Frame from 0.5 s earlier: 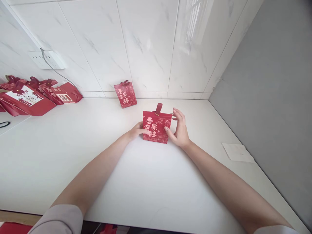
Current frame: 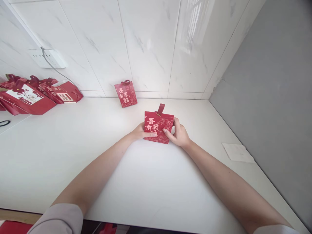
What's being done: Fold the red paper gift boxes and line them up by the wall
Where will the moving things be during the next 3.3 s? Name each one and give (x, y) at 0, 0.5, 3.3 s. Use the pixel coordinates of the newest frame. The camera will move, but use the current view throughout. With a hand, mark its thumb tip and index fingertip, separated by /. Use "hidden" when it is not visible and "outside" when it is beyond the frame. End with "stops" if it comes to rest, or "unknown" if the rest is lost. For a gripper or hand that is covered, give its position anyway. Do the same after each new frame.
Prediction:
right hand: (164, 130)/(168, 118) (164, 129)/(166, 121) (170, 135)/(168, 135)

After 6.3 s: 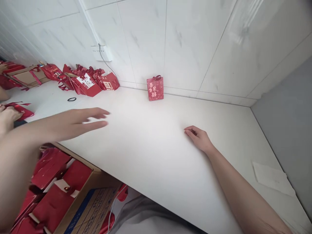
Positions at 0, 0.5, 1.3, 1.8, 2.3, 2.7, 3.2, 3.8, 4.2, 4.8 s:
red paper gift box with ribbon loop: (156, 88) (156, 88) (169, 89) (168, 88) (192, 118) (191, 117) (197, 115) (193, 115) (195, 114) (193, 113)
left hand: (113, 124)/(117, 114) (152, 103)/(142, 96) (168, 106)/(162, 98) (174, 100)/(158, 89) (182, 120)/(188, 113) (183, 118)/(190, 112) unknown
right hand: (187, 131)/(185, 131) (187, 128)/(184, 128) (188, 125)/(186, 123) (188, 124)/(186, 121) (197, 120)/(196, 110) (196, 119)/(196, 109) (205, 116)/(195, 109) (185, 125)/(183, 123) (202, 115)/(188, 117) (188, 124)/(185, 126)

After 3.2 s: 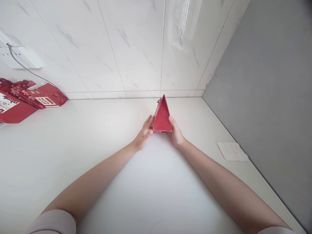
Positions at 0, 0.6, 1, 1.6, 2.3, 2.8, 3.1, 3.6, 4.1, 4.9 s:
red paper gift box with ribbon loop: (162, 118) (159, 119) (160, 118) (157, 117) (151, 119) (152, 117) (148, 121) (154, 117) (154, 116) (158, 119)
right hand: (170, 117)/(160, 112) (154, 131)/(153, 129) (168, 116)/(156, 121) (157, 130)/(155, 133) (157, 136)/(152, 125) (165, 120)/(163, 115) (156, 134)/(157, 122) (162, 121)/(159, 118) (162, 121)/(160, 119) unknown

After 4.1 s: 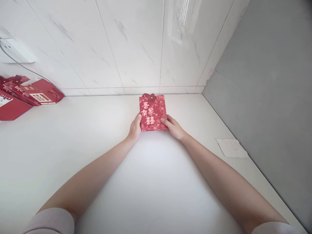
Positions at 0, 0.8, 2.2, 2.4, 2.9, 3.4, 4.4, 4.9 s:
red paper gift box with ribbon loop: (153, 113) (157, 116) (155, 118) (155, 120) (155, 126) (162, 140) (152, 137) (153, 142)
left hand: (140, 114)/(146, 112) (151, 122)/(151, 109) (151, 123)/(142, 108) (149, 121)/(142, 110) (150, 123)/(148, 120) (156, 134)/(154, 131) (157, 129)/(147, 134) (157, 124)/(146, 130)

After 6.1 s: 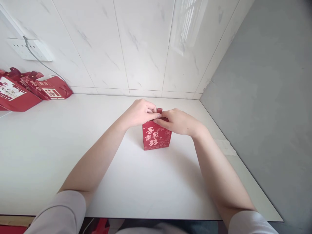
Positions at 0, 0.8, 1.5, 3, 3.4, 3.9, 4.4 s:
left hand: (161, 116)/(155, 120) (156, 124)/(157, 124) (155, 123)/(153, 127) (160, 121)/(159, 124) (159, 119)/(154, 124) (158, 121)/(152, 125) (156, 123)/(153, 126)
right hand: (158, 121)/(168, 125) (162, 121)/(167, 125) (163, 117)/(167, 121) (164, 113)/(168, 119) (165, 119)/(165, 121) (167, 123)/(166, 125) (167, 122)/(165, 127)

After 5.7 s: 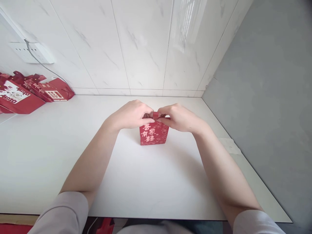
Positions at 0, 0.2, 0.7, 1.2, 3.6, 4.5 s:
red paper gift box with ribbon loop: (154, 131) (154, 131) (154, 130) (153, 130) (153, 116) (157, 113)
left hand: (152, 120)/(145, 125) (151, 122)/(147, 125) (148, 125)/(139, 121) (150, 117)/(149, 120) (143, 114)/(147, 114) (148, 116)/(151, 116)
right hand: (163, 119)/(160, 123) (165, 121)/(160, 124) (155, 113)/(157, 117) (159, 115)/(157, 118) (165, 114)/(163, 121) (165, 115)/(164, 116)

